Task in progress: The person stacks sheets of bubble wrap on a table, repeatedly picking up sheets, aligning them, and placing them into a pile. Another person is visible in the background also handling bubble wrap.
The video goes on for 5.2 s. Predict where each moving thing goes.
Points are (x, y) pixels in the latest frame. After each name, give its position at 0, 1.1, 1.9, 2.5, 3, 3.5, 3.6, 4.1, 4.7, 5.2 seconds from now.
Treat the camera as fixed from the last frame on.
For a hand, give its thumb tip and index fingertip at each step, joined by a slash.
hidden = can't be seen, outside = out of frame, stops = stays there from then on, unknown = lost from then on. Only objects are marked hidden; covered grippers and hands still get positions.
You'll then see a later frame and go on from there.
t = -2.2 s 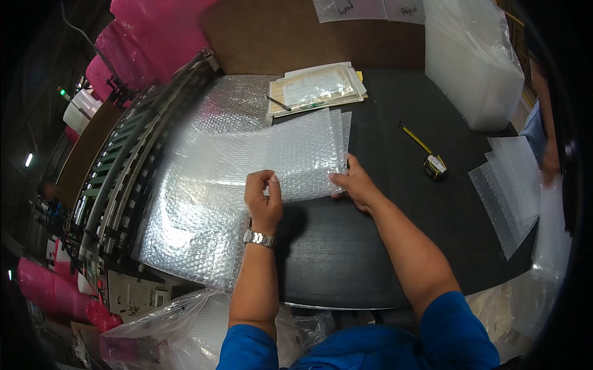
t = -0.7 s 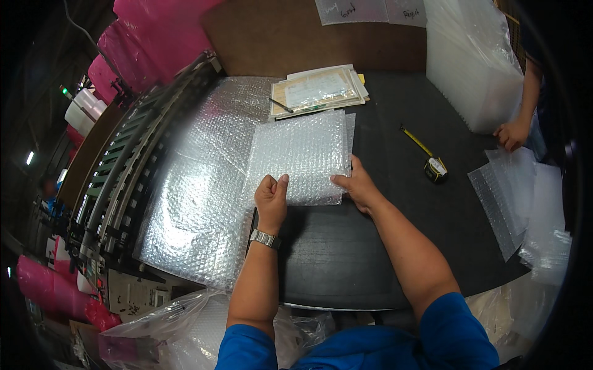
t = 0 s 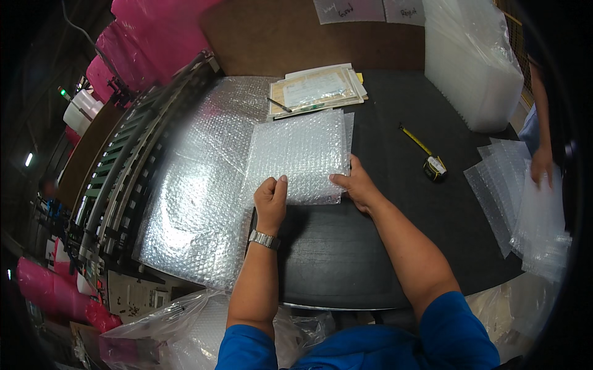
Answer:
stack of bubble wrap sheets: (299, 159) (290, 155) (335, 196) (304, 169) (217, 160) (204, 165) (201, 165) (191, 170) (202, 165) (198, 165)
left hand: (285, 178)/(275, 197) (302, 189)/(286, 172) (306, 239)/(266, 189) (290, 241)/(266, 225) (220, 239)/(191, 240) (210, 245)/(181, 246) (209, 247)/(179, 247) (206, 256)/(175, 251) (189, 224)/(208, 209) (205, 233)/(195, 221)
right hand: (332, 176)/(340, 154) (334, 177)/(341, 157) (411, 187)/(394, 132) (394, 204)/(399, 160) (369, 242)/(365, 217) (370, 244)/(365, 221) stops

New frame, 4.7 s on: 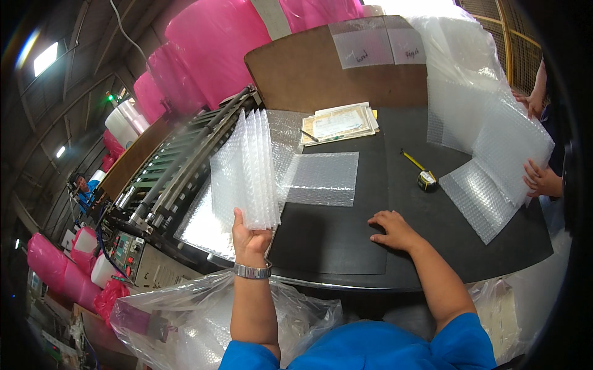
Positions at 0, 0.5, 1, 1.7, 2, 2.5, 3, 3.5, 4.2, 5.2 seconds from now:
stack of bubble wrap sheets: (246, 173) (244, 171) (293, 201) (304, 203) (322, 188) (327, 203) (370, 219) (515, 252) (489, 317) (489, 317)
bubble wrap sheet: hidden hidden hidden (311, 168) (246, 129) (234, 324) stops
large clear plastic bag: (199, 322) (199, 322) (199, 322) (199, 322) (199, 322) (199, 322) (199, 322) (199, 322) (255, 312) (326, 295)
left hand: (234, 207)/(250, 199) (248, 210)/(239, 206) (283, 245)/(264, 237) (293, 241)/(272, 231) (304, 225)/(291, 215) (310, 233)/(296, 227) (336, 268)/(325, 244) (358, 305)/(365, 272) (291, 355)/(290, 357) (307, 277)/(310, 247)
right hand: (374, 240)/(371, 223) (374, 240)/(371, 223) (362, 157)/(359, 148) (319, 137)/(315, 129) (310, 36)/(296, 21) (234, 331)/(212, 321) (397, 234)/(416, 188) (533, 266)/(528, 249) (534, 265)/(533, 264) (375, 194)/(379, 184)

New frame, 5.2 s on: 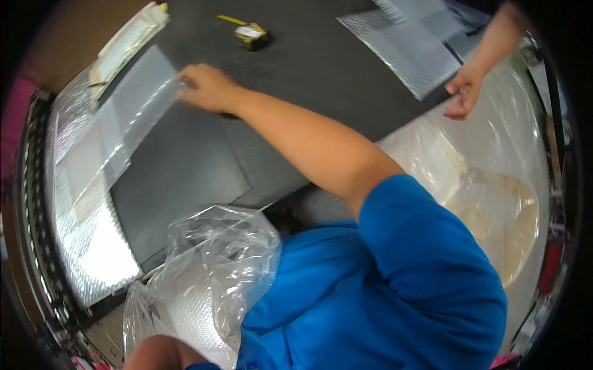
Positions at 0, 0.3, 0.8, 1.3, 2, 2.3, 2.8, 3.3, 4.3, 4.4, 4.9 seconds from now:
stack of bubble wrap sheets: (120, 125) (120, 125) (120, 125) (120, 125) (120, 125) (120, 125) (120, 125) (120, 125) (149, 126) (154, 125) (176, 117)
large clear plastic bag: (199, 282) (205, 280) (211, 290) (213, 280) (212, 282) (210, 282) (206, 275) (202, 288) stops
left hand: outside/(98, 320) (231, 253)/(210, 201) (331, 21)/(300, 9) outside outside outside (160, 275)/(154, 238) (167, 296)/(159, 269) (96, 188)/(74, 184) (100, 178)/(73, 180) (117, 167)/(102, 163)
right hand: (180, 97)/(182, 80) (178, 106)/(177, 88) (182, 105)/(179, 93) (178, 113)/(175, 102) (179, 112)/(176, 102) (180, 111)/(177, 102) (181, 112)/(177, 102) (184, 110)/(180, 101) (178, 83)/(188, 54) (171, 76)/(187, 48) (145, 100)/(153, 79)

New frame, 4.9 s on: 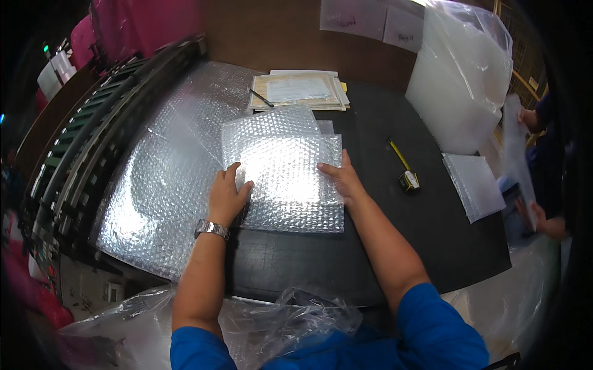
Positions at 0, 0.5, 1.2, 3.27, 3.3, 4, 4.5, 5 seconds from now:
stack of bubble wrap sheets: (283, 176) (267, 162) (260, 162) (344, 220) (343, 219) (310, 176) (346, 239) (333, 234)
left hand: (248, 184)/(235, 166) (225, 164)/(216, 153) (224, 169)/(204, 155) (315, 242)/(273, 198) (313, 240)/(271, 197) (282, 233)/(250, 217) (286, 248)/(268, 239) (278, 248)/(255, 233)
right hand: (320, 163)/(327, 150) (317, 156)/(321, 149) (316, 158)/(320, 150) (401, 205)/(400, 124) (401, 205)/(403, 118) (457, 151)/(452, 125) (396, 220)/(355, 167) (467, 112)/(445, 130)

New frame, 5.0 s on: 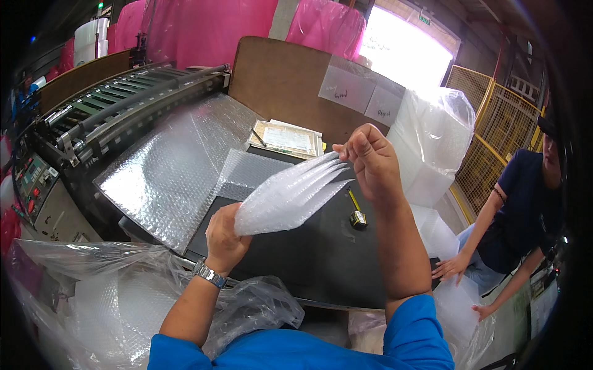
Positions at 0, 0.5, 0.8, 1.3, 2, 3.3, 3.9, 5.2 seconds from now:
stack of bubble wrap sheets: (292, 194) (235, 160) (229, 159) (240, 162) (259, 177) (254, 215) (255, 201) outside
left hand: (250, 226)/(240, 205) (220, 207)/(192, 192) (209, 210)/(186, 195) (214, 213)/(194, 198) (225, 225)/(202, 210) (228, 226)/(227, 220) (213, 208)/(227, 206) (268, 253)/(270, 242)
right hand: (362, 134)/(355, 146) (335, 210)/(333, 205) (315, 258)/(311, 253) (327, 210)/(322, 205) (303, 154)/(294, 136) (158, 321)/(124, 304) (284, 282)/(287, 254) outside

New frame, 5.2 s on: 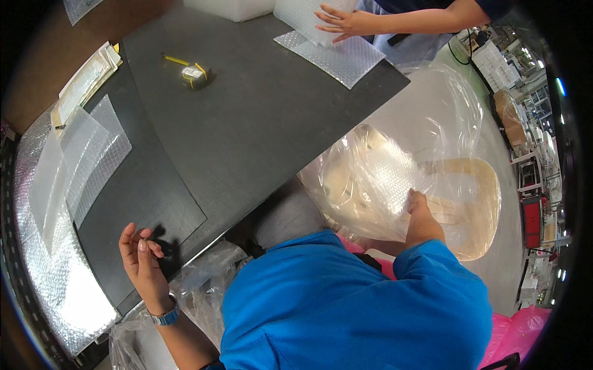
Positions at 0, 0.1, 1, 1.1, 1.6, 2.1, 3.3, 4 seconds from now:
stack of bubble wrap sheets: (389, 176) (380, 165) hidden hidden hidden hidden hidden hidden
stack of bubble wrap sheets: (82, 162) (82, 162) (82, 162) (82, 162) (82, 162) (82, 162) (60, 196) (65, 176)
left hand: (141, 240)/(133, 223) (142, 246)/(133, 229) (129, 311)/(123, 298) unknown
right hand: (409, 192)/(413, 195) (402, 178)/(410, 183) (475, 304)/(513, 304) (485, 347)/(489, 359) outside (118, 97)/(126, 95) (101, 138)/(100, 121) (94, 141)/(100, 120)

